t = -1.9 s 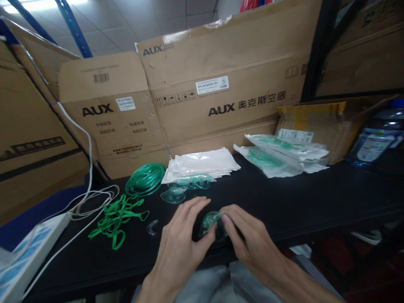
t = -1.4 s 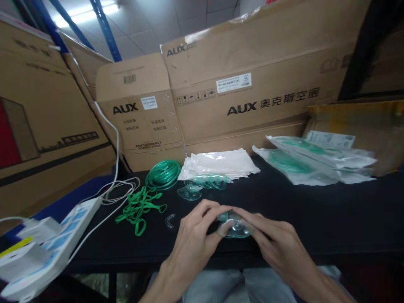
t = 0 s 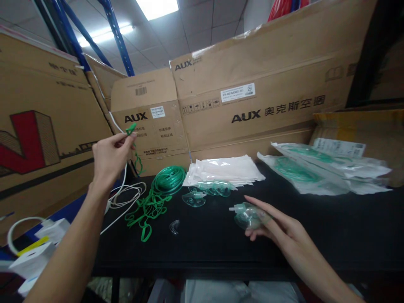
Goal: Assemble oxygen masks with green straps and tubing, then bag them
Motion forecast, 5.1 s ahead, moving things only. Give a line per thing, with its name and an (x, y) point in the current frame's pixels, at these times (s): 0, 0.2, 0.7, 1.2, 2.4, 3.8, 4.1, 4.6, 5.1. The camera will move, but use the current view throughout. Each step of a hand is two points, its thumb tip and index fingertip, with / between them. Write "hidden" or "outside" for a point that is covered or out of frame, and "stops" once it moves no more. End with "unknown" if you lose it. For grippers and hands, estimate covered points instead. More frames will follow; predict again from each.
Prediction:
clear green oxygen mask: (248, 216) (254, 207) (270, 199) (272, 197) (277, 198) (287, 200) (283, 202) (264, 212) (259, 217)
green elastic strap: (134, 145) (149, 145) (227, 231) (215, 216) (252, 207) (208, 220) (209, 217) (203, 217) (202, 217)
left hand: (137, 136)/(137, 140) (160, 140)/(162, 141) (216, 217)/(218, 213) (272, 258)/(260, 245) (247, 219)/(252, 214) (251, 219)/(250, 222) (246, 216)/(248, 218) (250, 220)/(253, 221) (250, 223)/(256, 227)
right hand: (257, 209)/(243, 197) (262, 205)/(250, 193) (281, 194)/(267, 190) (277, 191)/(270, 187) (279, 194)/(276, 187) (286, 194)/(283, 190) (286, 200)/(278, 192) (267, 208)/(258, 201) (261, 215)/(257, 205)

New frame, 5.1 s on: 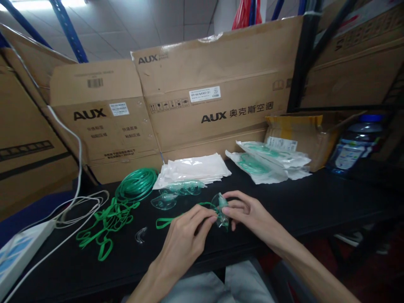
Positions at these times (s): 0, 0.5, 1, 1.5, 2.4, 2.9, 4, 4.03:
clear green oxygen mask: (221, 211) (219, 214) (221, 214) (220, 215) (218, 228) (216, 219) (212, 218) (212, 218)
green elastic strap: (168, 221) (166, 221) (166, 221) (168, 219) (172, 218) (170, 219) (204, 219) (204, 219)
left hand: (213, 218)/(219, 221) (210, 215)/(215, 218) (211, 217)/(216, 218) (210, 221)/(214, 223) (211, 225)/(214, 220) (212, 226)/(215, 218) (202, 222)/(206, 218) (202, 222)/(206, 217)
right hand: (222, 210)/(221, 200) (220, 215)/(217, 202) (218, 215)/(220, 202) (218, 218)/(218, 204) (219, 222)/(212, 218) (216, 218)/(213, 220) (227, 207)/(227, 215) (229, 205)/(229, 213)

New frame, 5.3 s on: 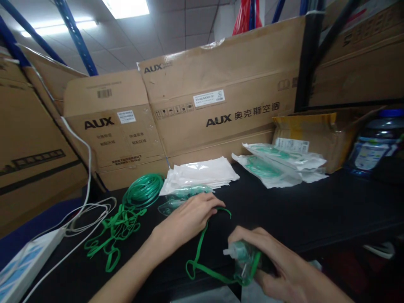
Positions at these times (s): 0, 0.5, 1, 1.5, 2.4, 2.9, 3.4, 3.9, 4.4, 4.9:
clear green oxygen mask: (243, 259) (233, 223) (234, 209) (233, 206) (231, 211) (232, 212) (234, 216) (238, 222) (236, 214) (227, 210)
green elastic strap: (198, 259) (193, 261) (206, 253) (224, 251) (223, 256) (225, 258) (222, 257) (226, 262) (233, 261) (200, 240)
left hand: (216, 213)/(225, 208) (218, 208)/(225, 203) (219, 195)/(221, 197) (222, 197)/(222, 199) (218, 204)/(219, 205) (219, 205)/(223, 203) (228, 206)/(233, 205) (238, 217)/(237, 210) (231, 212)/(230, 205) (222, 207)/(224, 200)
right hand: (257, 272)/(234, 261) (228, 236)/(226, 225) (229, 218)/(227, 207) (229, 220)/(231, 201) (230, 217)/(224, 207) (227, 221)/(225, 203) (235, 209)/(230, 205) (235, 210)/(235, 214) (240, 206)/(241, 211) (247, 201)/(244, 203)

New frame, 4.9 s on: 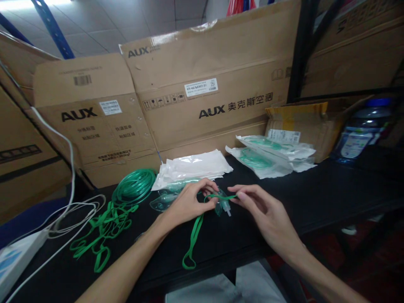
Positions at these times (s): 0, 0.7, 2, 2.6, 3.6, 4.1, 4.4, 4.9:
clear green oxygen mask: (221, 203) (218, 207) (232, 193) (224, 204) (224, 210) (222, 210) (223, 211) (225, 208)
green elastic strap: (194, 234) (197, 218) (229, 237) (230, 243) (234, 253) (233, 253) (233, 254) (235, 251)
coil of green oxygen tubing: hidden hidden hidden hidden (134, 175) (129, 180) (134, 182) (118, 160)
left hand: (217, 200)/(218, 193) (223, 191)/(221, 192) (219, 192)/(221, 189) (159, 161)/(156, 164) (141, 154)/(137, 153) (140, 162)/(137, 163) (145, 173)/(142, 173) (118, 136)/(119, 140)
right hand: (242, 192)/(239, 194) (228, 221)/(217, 190) (232, 200)/(230, 185) (227, 210)/(221, 195) (225, 217)/(219, 200) (225, 217)/(218, 200) (225, 217)/(218, 200) (227, 215)/(220, 199)

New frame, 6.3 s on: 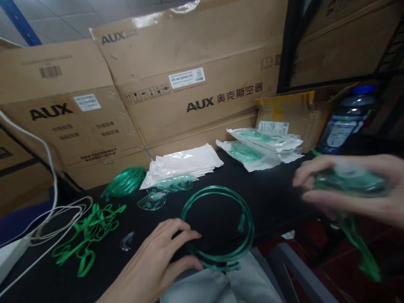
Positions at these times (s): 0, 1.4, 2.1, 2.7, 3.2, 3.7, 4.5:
clear green oxygen mask: (349, 181) (215, 198) (219, 206) (239, 245) (245, 200) (226, 197) (267, 277)
green elastic strap: (360, 246) (249, 236) (252, 246) (230, 217) (275, 252) (261, 245) (260, 245)
coil of green oxygen tubing: (218, 226) (204, 234) (211, 217) (202, 225) (216, 223) (215, 225) (210, 236)
left hand: (200, 263)/(203, 239) (191, 243)/(194, 239) (206, 242)/(211, 229) (177, 242)/(181, 230) (191, 214)/(193, 195) (190, 212)/(197, 193) (192, 294)/(201, 277)
right hand: (304, 198)/(304, 182) (209, 215)/(210, 209) (214, 215)/(209, 212) (238, 245)/(221, 248) (229, 206)/(233, 205) (221, 205)/(216, 201) (269, 269)/(235, 264)

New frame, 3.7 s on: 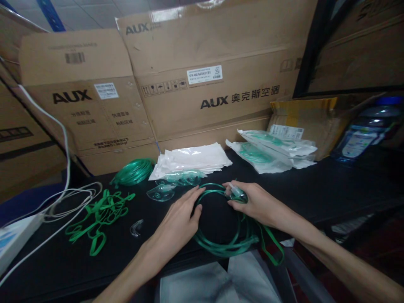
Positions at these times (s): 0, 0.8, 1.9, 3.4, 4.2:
clear green oxygen mask: (236, 194) (276, 275) (258, 229) (235, 220) (231, 221)
green elastic strap: (270, 244) (270, 244) (264, 257) (258, 246) (259, 250)
coil of green oxygen tubing: (223, 221) (220, 230) (209, 216) (206, 213) (202, 212)
left hand: (198, 205)/(206, 188) (203, 282)/(211, 267) (184, 241)/(202, 232) (202, 227)/(206, 223) (208, 227)/(214, 224)
right hand: (230, 202)/(226, 198) (278, 268)/(245, 260) (243, 238)/(233, 232) (225, 224)/(224, 226) (217, 224)/(223, 230)

